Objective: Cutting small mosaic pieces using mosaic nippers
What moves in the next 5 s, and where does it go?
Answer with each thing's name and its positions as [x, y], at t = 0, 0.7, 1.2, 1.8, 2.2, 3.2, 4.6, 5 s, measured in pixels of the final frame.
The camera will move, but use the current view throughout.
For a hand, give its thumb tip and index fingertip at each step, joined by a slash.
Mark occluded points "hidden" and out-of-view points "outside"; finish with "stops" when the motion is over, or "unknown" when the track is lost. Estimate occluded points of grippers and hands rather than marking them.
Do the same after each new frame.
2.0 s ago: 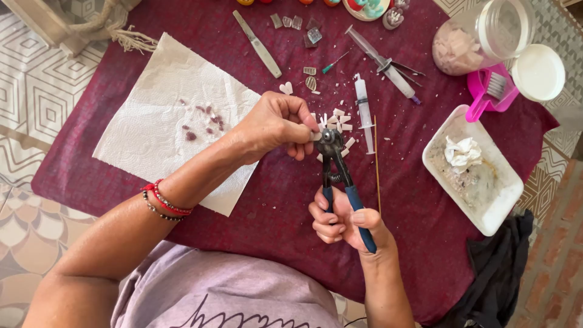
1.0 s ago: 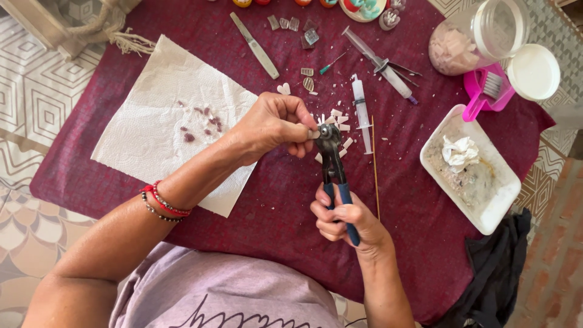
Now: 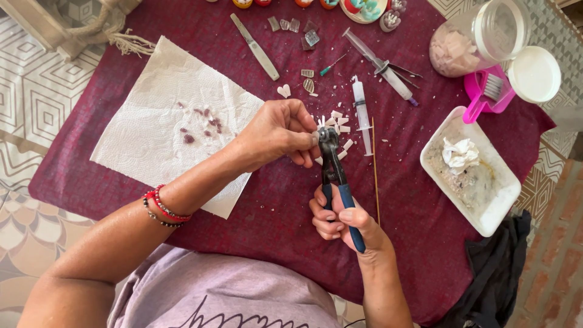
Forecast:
blue-handled mosaic nippers: [333, 172] [331, 171] [331, 172] [334, 171] [332, 171] [328, 171] [342, 166] [344, 166]
small pale pink mosaic piece: [316, 137] [314, 136] [314, 137] [319, 133] [316, 134] [313, 132] [319, 126] [317, 123]
left hand: [317, 143]/[318, 131] [313, 142]/[315, 129] [313, 142]/[315, 131] [319, 139]/[317, 128] [319, 140]/[316, 129] [315, 138]/[313, 128] [312, 127]/[322, 121] [314, 126]/[319, 119]
right hand: [340, 219]/[318, 202] [332, 215]/[318, 201] [328, 219]/[317, 202] [339, 216]/[320, 200] [339, 220]/[316, 202] [323, 211]/[317, 201] [352, 210]/[325, 195] [352, 209]/[325, 195]

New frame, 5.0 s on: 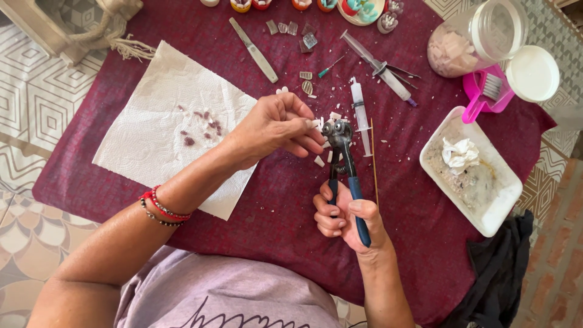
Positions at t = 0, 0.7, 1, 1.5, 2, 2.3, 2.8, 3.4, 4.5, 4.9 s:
blue-handled mosaic nippers: [343, 166] [340, 165] [344, 164] [342, 166] [342, 166] [343, 167] [341, 166] [350, 166] [411, 224] [409, 222]
small pale pink mosaic piece: [315, 123] [308, 120] [297, 111] [280, 98] [277, 98] [280, 103] [282, 100] [283, 95] hidden hidden
left hand: [313, 126]/[317, 119] [312, 125]/[314, 118] [280, 75]/[285, 69] [275, 96]/[276, 96] [271, 98]/[274, 81] [273, 104]/[273, 84] [278, 103]/[276, 92] [278, 99]/[278, 80] [361, 172]/[363, 170] [387, 172]/[383, 171]
right hand: [351, 208]/[325, 194] [349, 208]/[322, 194] [350, 208]/[331, 199] [347, 208]/[328, 199] [348, 208]/[328, 200] [348, 209]/[328, 200] [348, 209]/[327, 200] [363, 218]/[329, 199] [390, 268]/[376, 243] [405, 256]/[380, 243]

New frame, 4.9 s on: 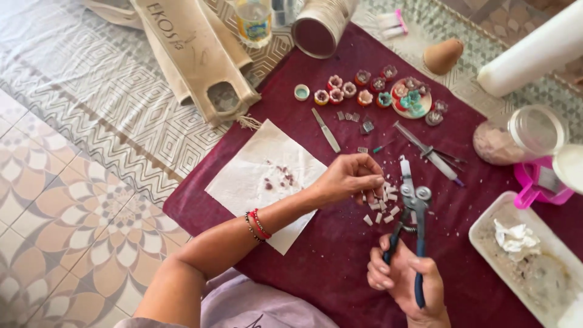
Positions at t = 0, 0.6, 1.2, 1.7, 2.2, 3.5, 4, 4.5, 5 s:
blue-handled mosaic nippers: [411, 226] [354, 177] [347, 182] [346, 181] [345, 183] [342, 184] stops
left hand: [384, 180]/[381, 180] [330, 145]/[330, 141] [330, 152]/[330, 141] [328, 154]/[328, 143] [328, 155]/[328, 143] [323, 154]/[325, 143] stops
right hand: [411, 261]/[387, 251] [355, 212]/[335, 204] [347, 222]/[327, 209] [346, 221]/[327, 207] [344, 224]/[326, 208] [344, 225]/[329, 213] [339, 225]/[325, 214] stops

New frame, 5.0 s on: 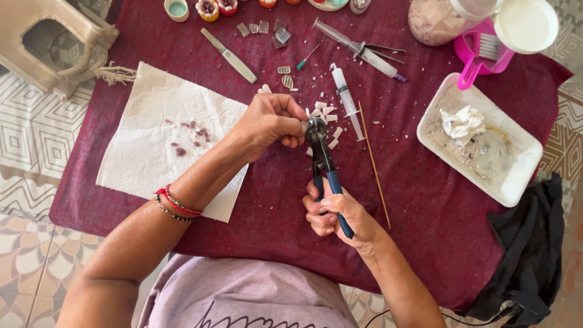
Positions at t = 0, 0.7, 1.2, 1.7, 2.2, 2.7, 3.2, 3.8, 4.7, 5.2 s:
blue-handled mosaic nippers: [322, 161] [341, 153] [340, 153] [326, 161] [323, 164] [323, 163] [325, 159] [324, 161] [321, 169] [320, 169]
small pale pink mosaic piece: [304, 126] [308, 115] [314, 112] [306, 126] [303, 127] [302, 127] [303, 124] [305, 125] [293, 134] [292, 134]
left hand: [301, 131]/[306, 120] [310, 121]/[311, 115] [309, 115]/[311, 112] [301, 125]/[305, 119] [299, 127]/[302, 121] [297, 128]/[302, 123] [299, 125]/[302, 119] [300, 125]/[302, 119] [289, 138]/[301, 117] [288, 136]/[301, 118]
right hand: [321, 205]/[311, 194] [338, 196]/[326, 184] [333, 198]/[323, 183] [329, 209]/[310, 191] [327, 214]/[308, 194] [325, 209]/[314, 194] [327, 202]/[314, 191] [330, 207]/[313, 192] [333, 218]/[315, 202] [328, 217]/[315, 202]

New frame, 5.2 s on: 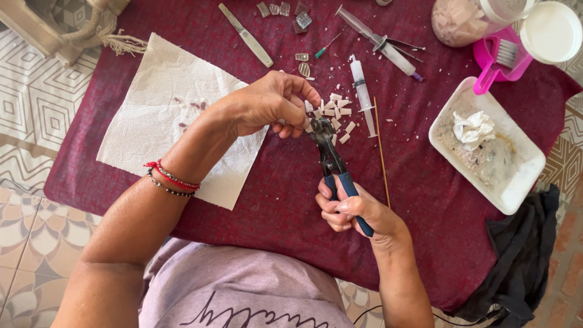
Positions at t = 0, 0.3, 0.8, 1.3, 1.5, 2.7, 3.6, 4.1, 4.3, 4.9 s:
left hand: [304, 126]/[317, 108] [304, 126]/[317, 108] [309, 125]/[319, 104] [308, 124]/[318, 105] [306, 124]/[318, 103] [310, 123]/[319, 102] [312, 119]/[321, 92] [310, 123]/[318, 98] stops
right hand: [338, 211]/[324, 195] [335, 208]/[324, 194] [338, 210]/[323, 194] [339, 208]/[325, 193] [336, 205]/[325, 193] [339, 203]/[321, 190] [340, 196]/[324, 187] [343, 201]/[325, 189] [343, 201]/[326, 190] [332, 199]/[326, 190]

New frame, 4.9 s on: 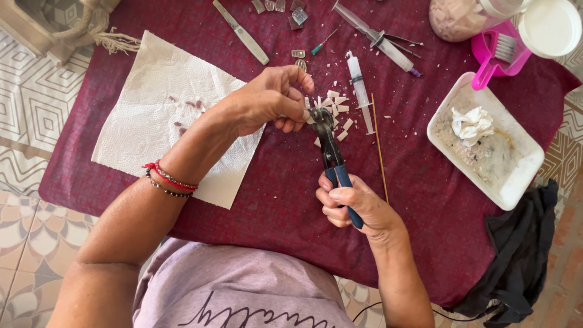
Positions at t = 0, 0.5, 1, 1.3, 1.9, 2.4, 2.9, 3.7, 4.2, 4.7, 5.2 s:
blue-handled mosaic nippers: [332, 155] [335, 153] [335, 153] [330, 154] [329, 153] [327, 153] [341, 148] [336, 149] stops
small pale pink mosaic piece: [309, 118] [314, 113] [314, 114] [310, 113] [310, 113] [310, 113] [323, 105] stops
left hand: [307, 118]/[314, 94] [312, 114]/[317, 91] [311, 114]/[318, 90] [309, 114]/[318, 89] [307, 113]/[319, 88] [305, 114]/[317, 88] [319, 106]/[323, 98] [314, 110]/[316, 105] stops
right hand: [330, 197]/[324, 188] [345, 198]/[321, 185] [342, 198]/[324, 188] [336, 195]/[322, 186] [333, 192]/[320, 186] [327, 193]/[318, 187] [349, 191]/[328, 179] [344, 198]/[322, 184] [342, 196]/[321, 182] [339, 196]/[323, 183] [333, 194]/[322, 183]

